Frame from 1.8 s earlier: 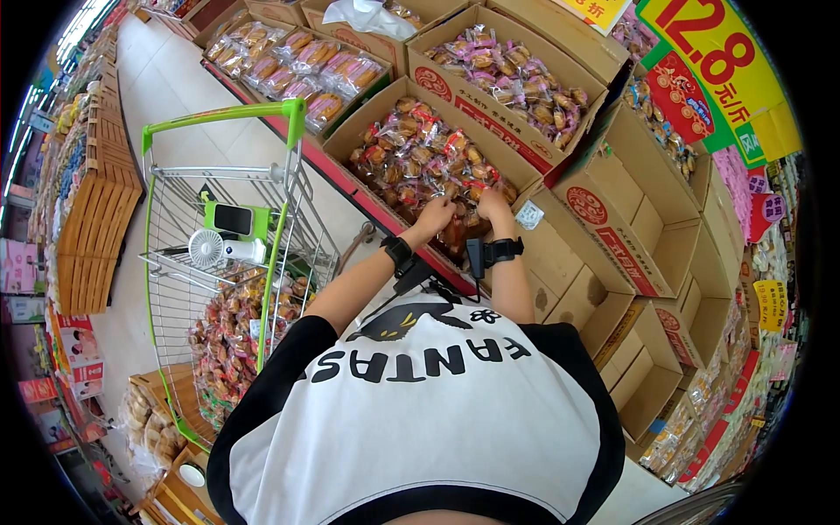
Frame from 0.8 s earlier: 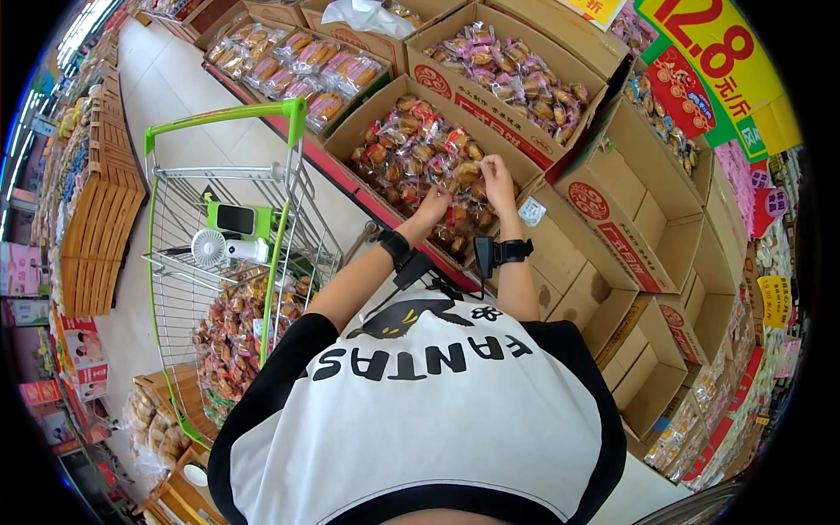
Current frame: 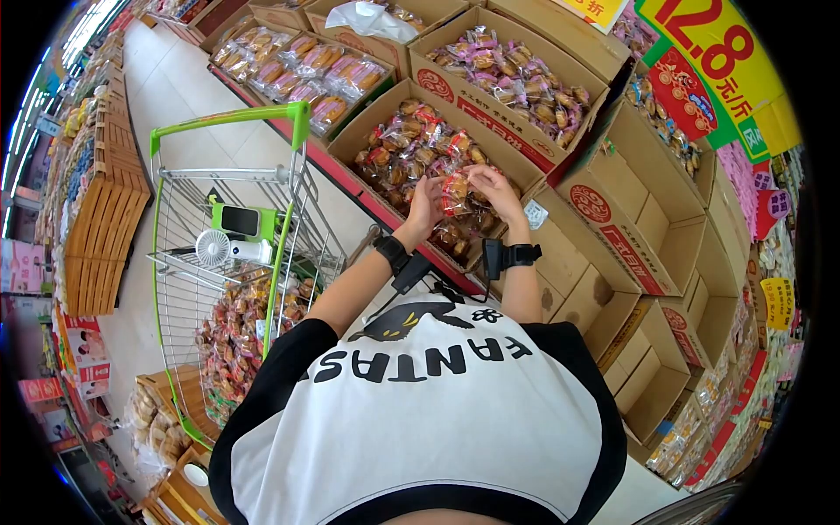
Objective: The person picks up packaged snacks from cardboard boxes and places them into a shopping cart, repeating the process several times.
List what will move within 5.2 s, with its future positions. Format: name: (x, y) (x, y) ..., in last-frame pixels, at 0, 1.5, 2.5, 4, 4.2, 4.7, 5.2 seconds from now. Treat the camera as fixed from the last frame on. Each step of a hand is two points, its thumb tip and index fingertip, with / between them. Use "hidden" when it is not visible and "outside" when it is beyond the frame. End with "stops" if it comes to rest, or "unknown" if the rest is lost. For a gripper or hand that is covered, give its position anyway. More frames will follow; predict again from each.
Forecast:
red and clear wrapped pastries (first bunch): (455, 192) (259, 269) (252, 397) hidden hidden hidden hidden
left hand: (430, 174)/(447, 176) (260, 274)/(228, 257) (255, 408)/(263, 399) (253, 348)/(257, 341) (261, 323)/(264, 317) (302, 261)/(308, 263) (351, 222)/(358, 226)
right hand: (472, 174)/(467, 174) (269, 275)/(254, 241) (248, 391)/(248, 383) (253, 328)/(252, 326) (262, 298)/(268, 298) (333, 231)/(339, 233) (419, 183)/(425, 190)

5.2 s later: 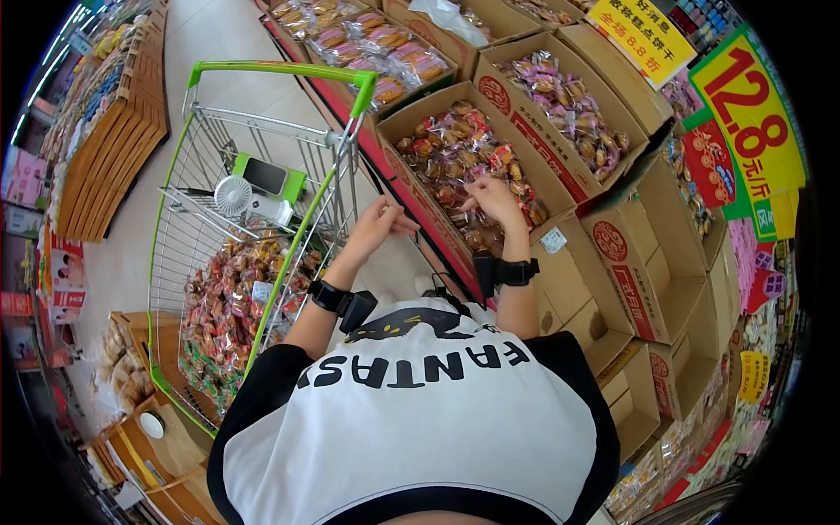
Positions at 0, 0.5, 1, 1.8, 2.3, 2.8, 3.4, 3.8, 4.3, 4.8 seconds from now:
red and clear wrapped pastries (second bunch): hidden hidden hidden hidden hidden hidden (484, 222) (496, 195) (488, 186) (488, 183)
left hand: (397, 202)/(401, 208) (458, 191)/(459, 194) (477, 214)/(477, 212) (463, 232)/(468, 229) (466, 236)/(472, 230) (468, 242)/(469, 236) (472, 251)/(473, 229) (481, 217)/(474, 214) (476, 178)/(474, 172) (475, 177)/(474, 167)
right hand: (466, 182)/(469, 191) (481, 198)/(485, 208) (479, 228)/(484, 237) (485, 247)/(485, 244) (488, 241)/(490, 242) (482, 234)/(487, 232) (496, 205)/(493, 205) (515, 178)/(511, 180) (509, 175)/(504, 172) (508, 173)/(505, 173)

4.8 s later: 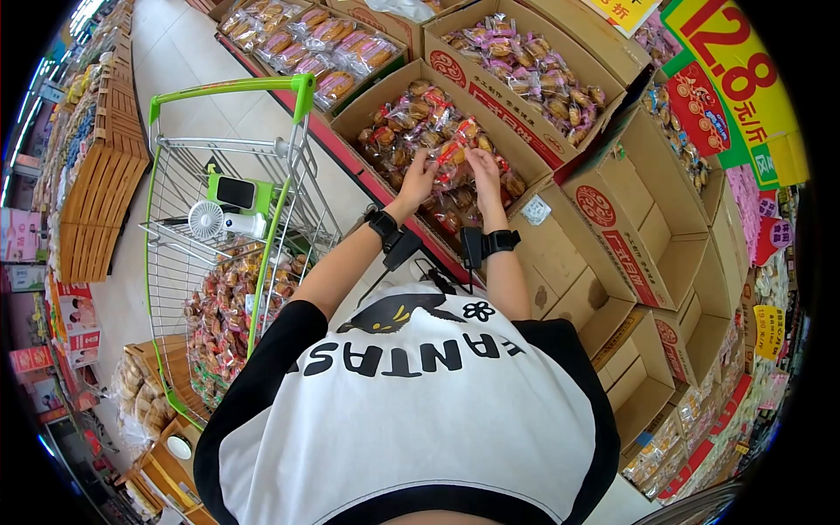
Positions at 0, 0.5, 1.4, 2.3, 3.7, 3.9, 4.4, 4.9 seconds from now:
red and clear wrapped pastries (second bunch): (451, 163) (459, 164) (455, 162) (451, 171) (246, 270) (228, 310) (236, 357) (209, 396)
left hand: (436, 159)/(435, 148) (435, 159)/(440, 152) (430, 160)/(430, 157) (431, 156)/(436, 152) (258, 288)/(230, 268) (238, 324)/(212, 308) (232, 369)/(230, 367) (206, 411)/(206, 408)
right hand: (471, 149)/(468, 149) (482, 148)/(493, 147) (471, 154)/(485, 142) (463, 165)/(459, 153) (258, 270)/(236, 241) (236, 308)/(217, 284) (234, 353)/(230, 334) (218, 368)/(204, 354)

